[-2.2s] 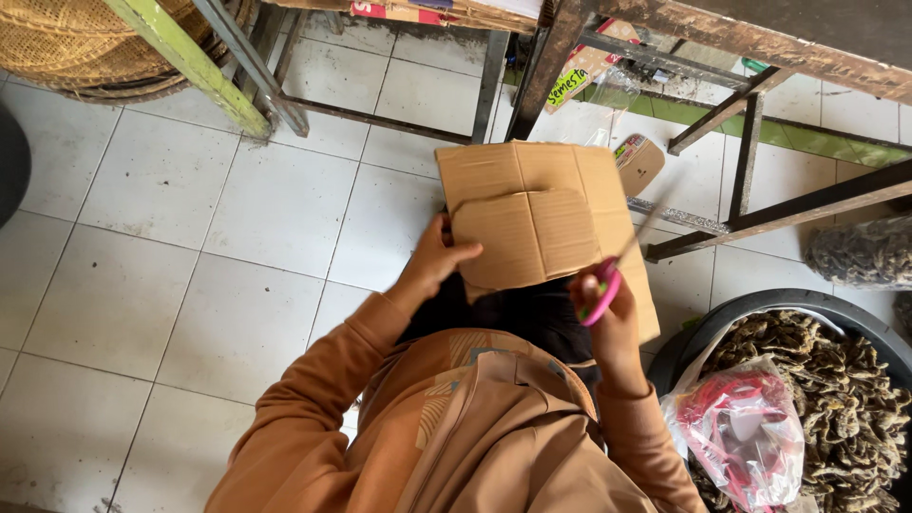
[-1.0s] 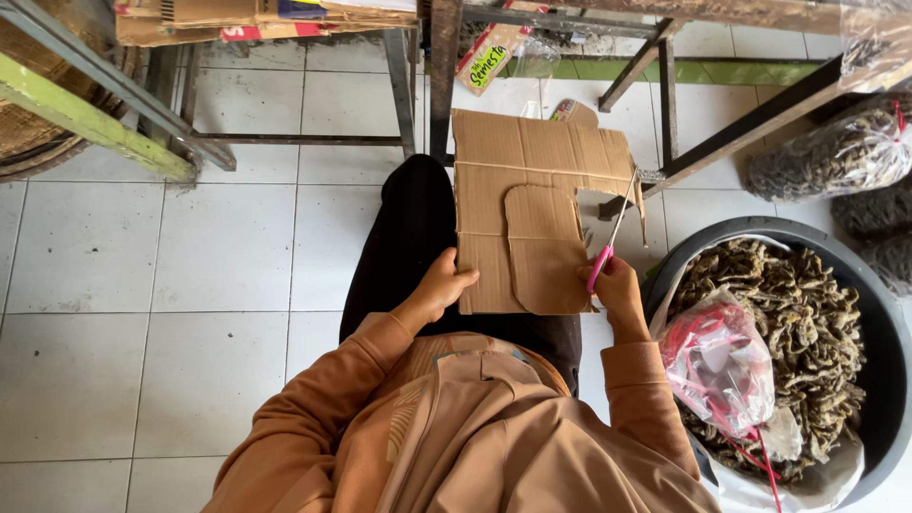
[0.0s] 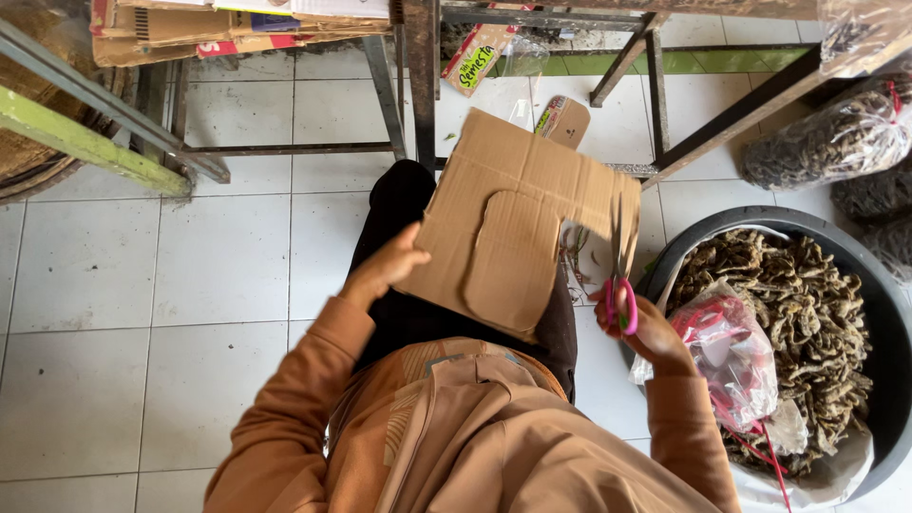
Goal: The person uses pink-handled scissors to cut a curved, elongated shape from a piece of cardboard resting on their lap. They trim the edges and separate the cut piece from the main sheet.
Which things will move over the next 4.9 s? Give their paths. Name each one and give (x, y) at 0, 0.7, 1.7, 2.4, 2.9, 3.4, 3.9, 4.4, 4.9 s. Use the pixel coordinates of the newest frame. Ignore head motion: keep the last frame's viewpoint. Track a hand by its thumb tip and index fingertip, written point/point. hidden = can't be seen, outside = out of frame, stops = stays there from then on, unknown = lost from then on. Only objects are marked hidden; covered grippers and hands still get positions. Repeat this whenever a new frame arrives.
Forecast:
pink-handled scissors: (620, 275) (587, 302) (579, 275) (606, 246) (530, 190) (517, 176) (590, 217) (564, 327) (576, 304)
large brown cardboard sheet: (506, 211) (485, 216) (464, 205) (479, 198) (489, 189) (479, 187) (480, 201) (481, 224) (489, 220)
rounded cardboard piece: (512, 261) (476, 265) (467, 259) (468, 258) (473, 236) (462, 229) (450, 240) (449, 258) (455, 258)
left hand: (428, 254)/(425, 221) (499, 228)/(467, 190) (496, 223)/(461, 189) (418, 295)/(392, 295) (437, 258)/(407, 237) (430, 249)/(419, 235) (410, 261)/(401, 252) (405, 274)/(400, 263) (414, 277)/(405, 273)
right hand: (614, 302)/(594, 301) (598, 307)/(583, 336) (580, 287)/(575, 294) (586, 281)/(589, 260) (512, 212)/(527, 193) (504, 205)/(520, 187) (586, 235)/(565, 246) (583, 332)/(559, 366) (594, 298)/(571, 346)

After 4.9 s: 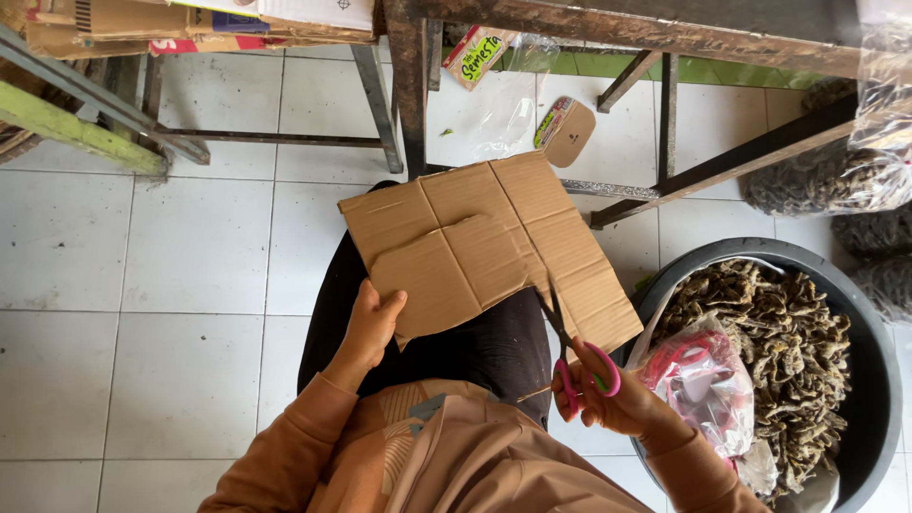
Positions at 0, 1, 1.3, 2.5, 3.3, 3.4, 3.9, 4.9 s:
pink-handled scissors: (567, 343) (562, 335) (566, 338) (570, 324) (571, 327) (570, 321) (576, 329) (586, 325)
large brown cardboard sheet: (487, 239) (507, 238) (507, 238) (522, 234) (519, 232) (518, 233) (526, 229) (545, 256)
rounded cardboard piece: (449, 275) (459, 281) (461, 280) (467, 285) (469, 284) (471, 285) (471, 283) (491, 297)
left hand: (404, 292)/(395, 286) (409, 296)/(399, 291) (411, 296)/(400, 291) (413, 303)/(401, 298) (414, 300)/(401, 294) (417, 304)/(403, 293) (414, 299)/(402, 294) (432, 297)/(429, 282)
right hand: (587, 340)/(557, 386) (571, 335)/(556, 365) (567, 338)/(561, 370) (569, 327)/(559, 356) (571, 333)/(559, 359) (572, 332)/(556, 355) (564, 340)/(562, 353) (607, 354)/(560, 356)

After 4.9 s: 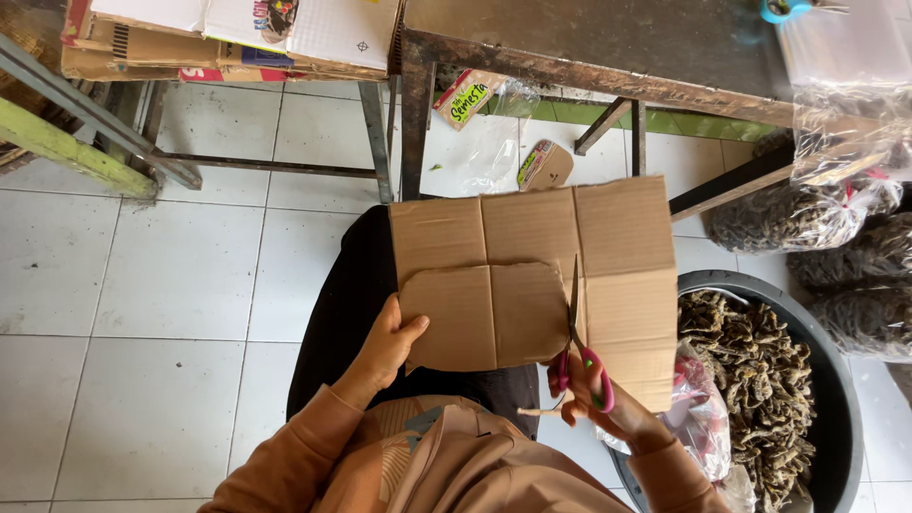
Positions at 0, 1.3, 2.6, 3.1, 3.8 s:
pink-handled scissors: (576, 342) (561, 268) (577, 272) (576, 270) (603, 376)
large brown cardboard sheet: (536, 276) (488, 241) (504, 238) (505, 237) (513, 225)
rounded cardboard piece: (484, 316) (507, 307) (515, 289) (517, 284) (527, 272)
left hand: (427, 316)/(424, 302) (429, 242)/(422, 256) (440, 277)/(434, 255) (441, 272)/(436, 250) (450, 256)/(444, 239)
right hand: (597, 369)/(551, 374) (535, 291)/(538, 284) (551, 292)/(558, 285) (546, 291)/(557, 281) (623, 400)/(576, 424)

